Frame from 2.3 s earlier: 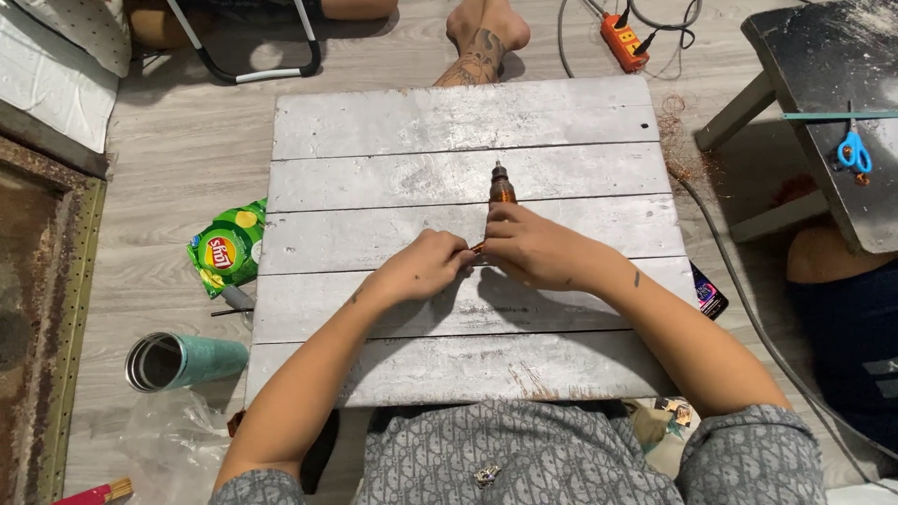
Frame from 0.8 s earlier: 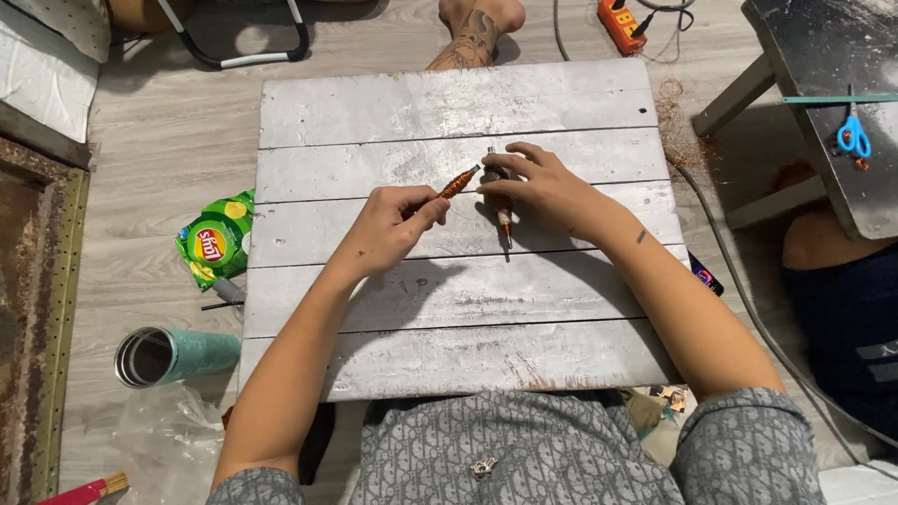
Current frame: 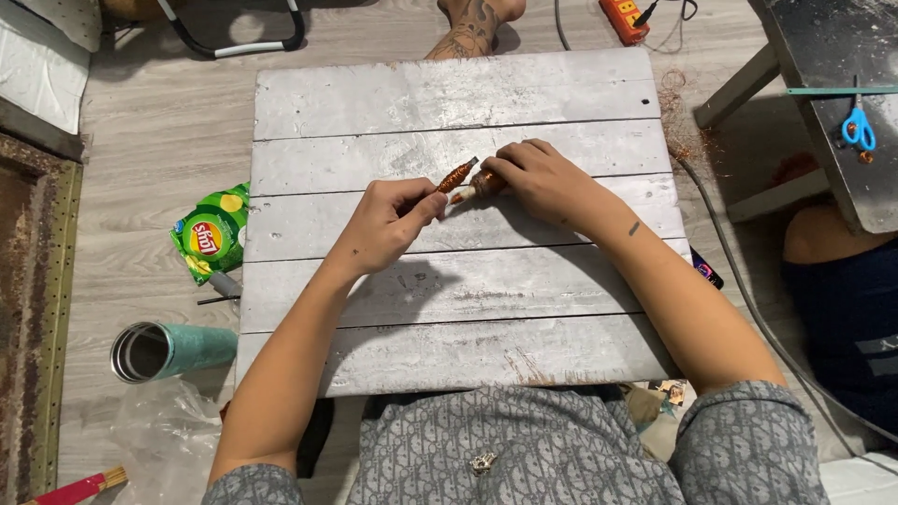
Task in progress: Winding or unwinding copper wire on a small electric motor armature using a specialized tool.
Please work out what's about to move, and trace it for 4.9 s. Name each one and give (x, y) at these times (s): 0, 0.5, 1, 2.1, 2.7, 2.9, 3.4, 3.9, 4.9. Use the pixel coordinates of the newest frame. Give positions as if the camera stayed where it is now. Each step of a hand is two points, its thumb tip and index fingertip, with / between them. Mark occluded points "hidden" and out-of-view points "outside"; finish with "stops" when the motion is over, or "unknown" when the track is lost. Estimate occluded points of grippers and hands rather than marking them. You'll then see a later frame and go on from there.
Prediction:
copper-wound motor armature: (494, 180) (493, 170) (506, 147) (554, 122) (580, 132) (586, 102) (622, 97) (673, 98) (550, 126)
slim tool wrapped in copper wire: (439, 189) (436, 188) (411, 162) (194, 93) (175, 97) (179, 96) (185, 100) (220, 104) (328, 122)
left hand: (444, 192)/(444, 222) (441, 189)/(436, 221) (412, 168)/(411, 199) (198, 92)/(230, 118) (170, 95)/(211, 121) (174, 97)/(214, 122) (182, 96)/(216, 123) (219, 100)/(246, 129) (326, 131)/(341, 152)
right hand: (501, 185)/(486, 160) (500, 181)/(491, 152) (519, 153)/(500, 134) (564, 125)/(543, 123) (572, 140)/(577, 136) (599, 108)/(580, 110) (648, 89)/(606, 84) (671, 72)/(661, 122) (544, 142)/(555, 113)

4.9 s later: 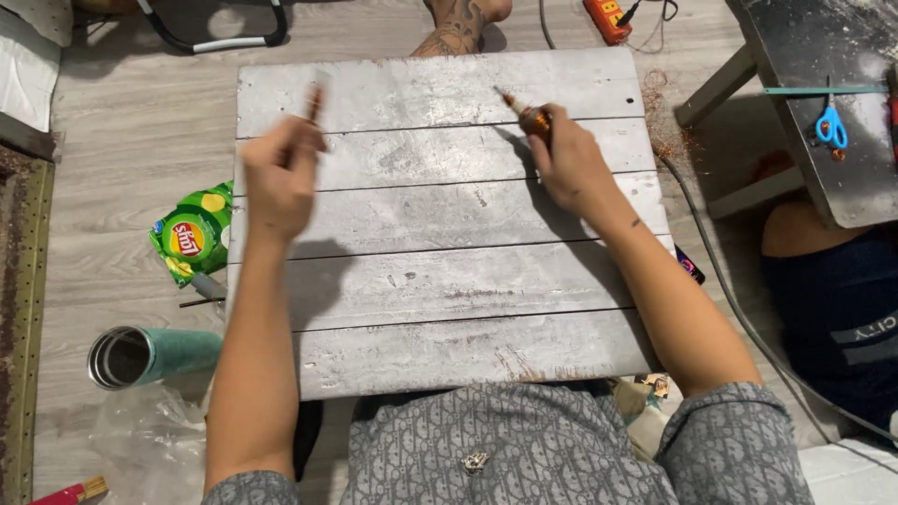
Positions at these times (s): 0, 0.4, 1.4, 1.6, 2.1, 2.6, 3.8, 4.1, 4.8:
copper-wound motor armature: (536, 123) (526, 132) (531, 141) stops
slim tool wrapped in copper wire: (310, 119) (421, 185) (453, 246) (453, 242) (430, 237) (442, 209) (441, 204) (461, 258) (455, 210)
left hand: (308, 128)/(325, 150) (428, 185)/(423, 206) (444, 252)/(453, 269) (446, 249)/(440, 270) (421, 243)/(437, 252) (438, 221)/(444, 237) (436, 207)/(436, 236) (456, 255)/(455, 281) (448, 214)/(455, 233)
right hand: (530, 139)/(540, 110) (522, 152)/(546, 118) (467, 200)/(459, 207) (468, 204)/(460, 206) (465, 226)/(455, 231) (475, 211)/(475, 219) (472, 222)/(458, 223) (483, 206)/(471, 208) (486, 213)/(477, 216)

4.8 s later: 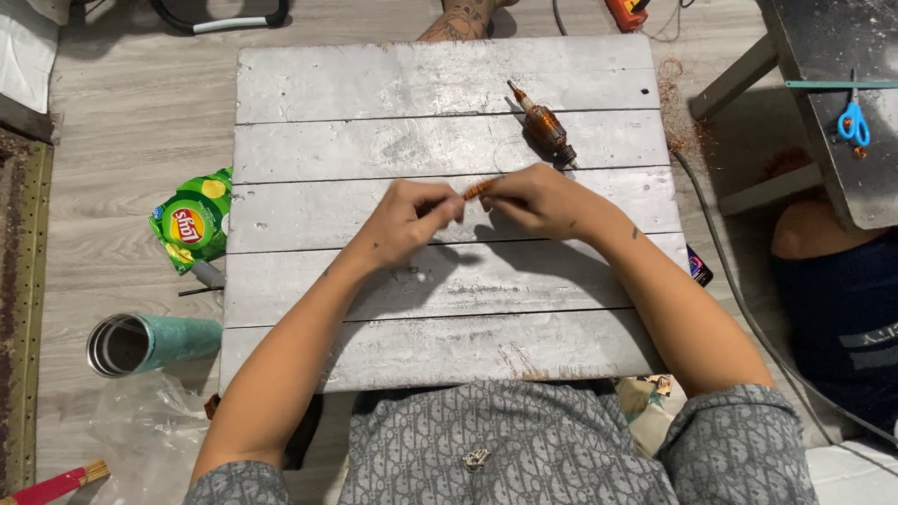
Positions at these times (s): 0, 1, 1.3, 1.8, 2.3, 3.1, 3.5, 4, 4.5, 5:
copper-wound motor armature: (544, 129) (544, 129) (544, 129) (544, 129) (544, 129) (544, 129) (561, 125) (562, 118) (557, 111) (557, 111)
slim tool wrapped in copper wire: (462, 199) (472, 240) (460, 229) (464, 222) (467, 237) (453, 188) (460, 197) (457, 200) (468, 202) (466, 203)
left hand: (455, 203)/(461, 223) (468, 239)/(480, 259) (456, 228)/(466, 248) (460, 220)/(457, 245) (463, 236)/(463, 264) (451, 185)/(458, 211) (464, 204)/(466, 210) (467, 204)/(462, 209) (471, 212)/(477, 215) (466, 201)/(477, 206)
right hand: (494, 202)/(484, 205) (491, 199)/(479, 209) (485, 210)/(477, 224) (481, 222)/(477, 233) (485, 193)/(492, 204) (487, 191)/(490, 205) (480, 192)/(476, 195) (482, 190)/(459, 174) (484, 193)/(471, 189) (487, 193)/(481, 192)

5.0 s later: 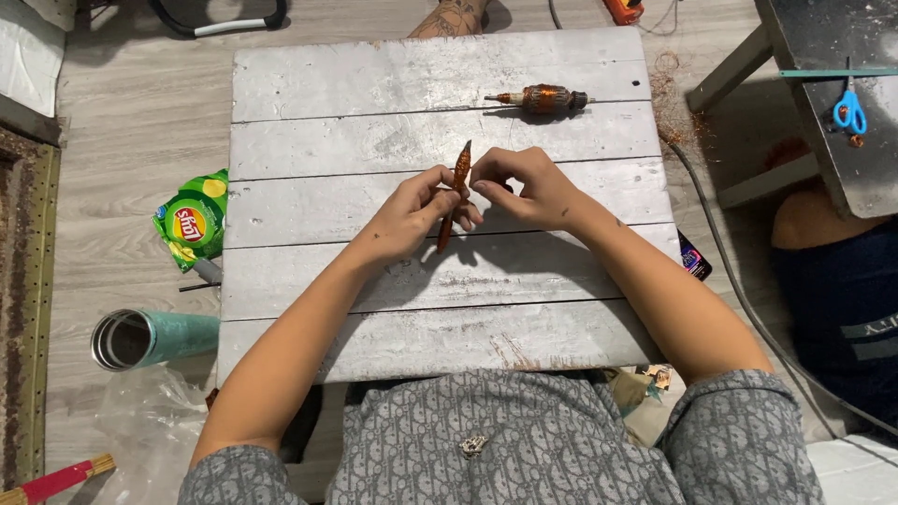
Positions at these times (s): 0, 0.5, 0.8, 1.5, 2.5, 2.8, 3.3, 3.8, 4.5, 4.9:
copper-wound motor armature: (544, 98) (544, 98) (545, 105) (546, 110) (546, 110) (546, 110) (546, 110) (537, 118) (536, 124) (533, 139)
slim tool wrapped in copper wire: (456, 192) (461, 204) (451, 212) (443, 215) (442, 184) (452, 206) (447, 181) (457, 201) (459, 202) (457, 194)
left hand: (456, 190)/(468, 196) (453, 205)/(467, 220) (446, 215)/(445, 231) (450, 216)/(439, 228) (449, 182)/(436, 203) (460, 200)/(447, 221) (453, 178)/(439, 202) (463, 196)/(450, 220) (459, 198)/(464, 215) (463, 194)/(452, 203)
right hand: (477, 182)/(471, 181) (488, 171)/(481, 175) (480, 175)/(480, 179) (487, 165)/(482, 166) (486, 182)/(482, 186) (493, 173)/(491, 174) (485, 178)/(486, 179) (486, 173)/(482, 170) (496, 174)/(503, 169) (496, 189)/(501, 184)

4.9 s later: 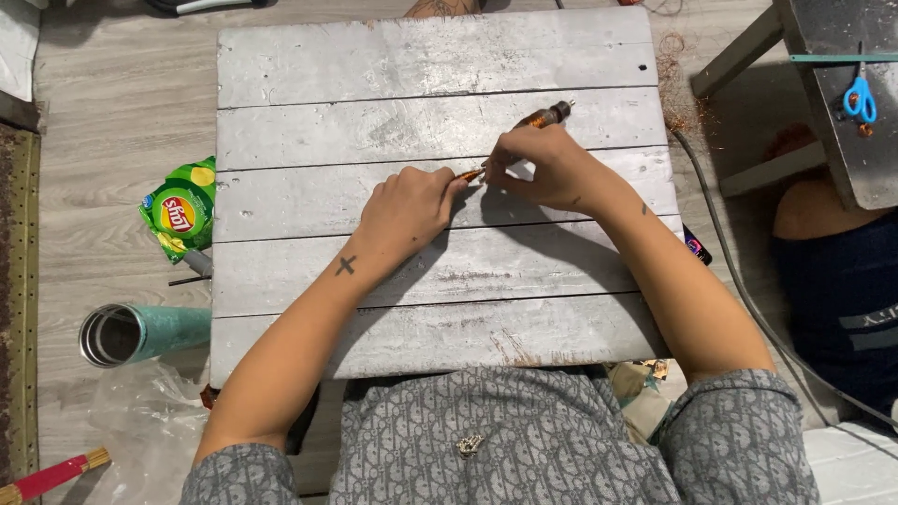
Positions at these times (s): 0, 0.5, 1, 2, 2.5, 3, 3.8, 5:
copper-wound motor armature: (533, 125) (540, 129) (542, 134) (533, 111) (531, 96) (523, 91) (538, 103) (538, 103)
slim tool wrapped in copper wire: (453, 182) (458, 183) (453, 179) (454, 178) (458, 173) (454, 196) (440, 211) (431, 192)
left hand: (459, 183)/(448, 192) (461, 176)/(461, 194) (457, 178)/(443, 190) (460, 178)/(444, 190) (466, 167)/(460, 186) (458, 193)/(447, 206) (437, 208)/(434, 229) (425, 186)/(426, 211)
right hand: (494, 178)/(499, 173) (494, 170)/(510, 164) (492, 178)/(509, 177) (494, 174)/(512, 176) (494, 158)/(517, 154) (496, 154)/(497, 156) (477, 171)/(477, 177) (468, 201)/(469, 210)

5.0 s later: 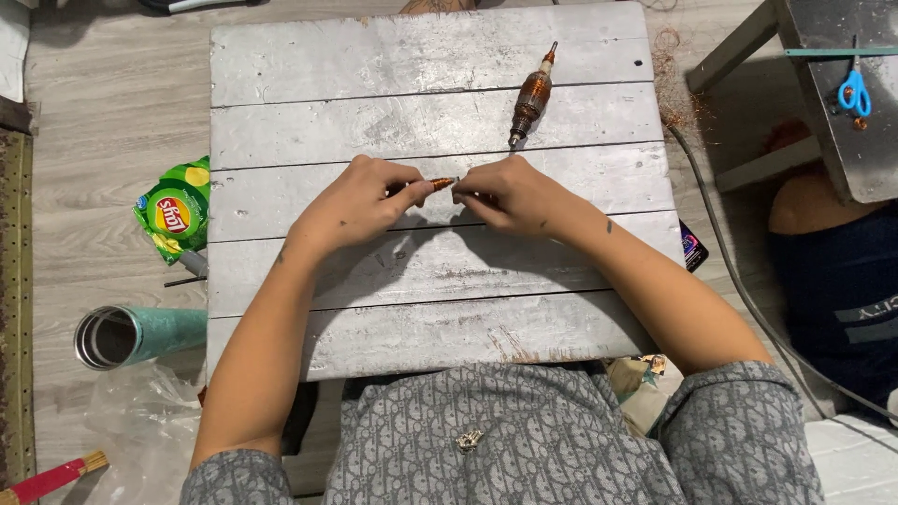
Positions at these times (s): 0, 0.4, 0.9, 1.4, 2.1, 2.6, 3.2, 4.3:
slim tool wrapped in copper wire: (424, 188) (429, 205) (437, 219) (428, 210) (430, 226) (420, 206) (414, 189) (419, 180)
left hand: (418, 183)/(419, 207) (427, 203)/(425, 224) (433, 218)/(438, 239) (429, 207)/(430, 229) (430, 226)/(426, 251) (419, 202)/(417, 229) (410, 189)/(407, 217) (432, 169)/(420, 207)
right hand: (462, 197)/(463, 206) (464, 187)/(472, 196) (468, 183)/(478, 192) (471, 189)/(476, 196) (461, 185)/(459, 192) (465, 188)/(452, 186) (455, 198)/(462, 204) (449, 180)/(451, 179)

